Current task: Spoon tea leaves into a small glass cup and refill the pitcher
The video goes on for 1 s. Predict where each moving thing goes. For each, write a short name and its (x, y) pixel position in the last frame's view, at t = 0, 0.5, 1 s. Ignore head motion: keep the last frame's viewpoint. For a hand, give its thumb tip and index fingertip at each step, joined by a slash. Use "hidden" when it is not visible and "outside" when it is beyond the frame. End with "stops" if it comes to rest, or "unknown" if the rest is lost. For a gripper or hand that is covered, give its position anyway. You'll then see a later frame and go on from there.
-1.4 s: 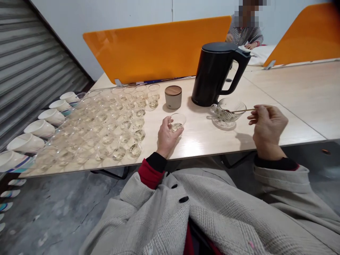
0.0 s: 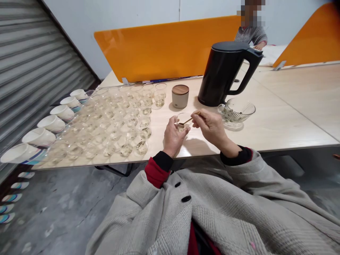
long-handled small spoon: (190, 120) (206, 111) (252, 109)
right hand: (193, 114)/(192, 120) (222, 107)/(216, 110) (266, 109)/(263, 109)

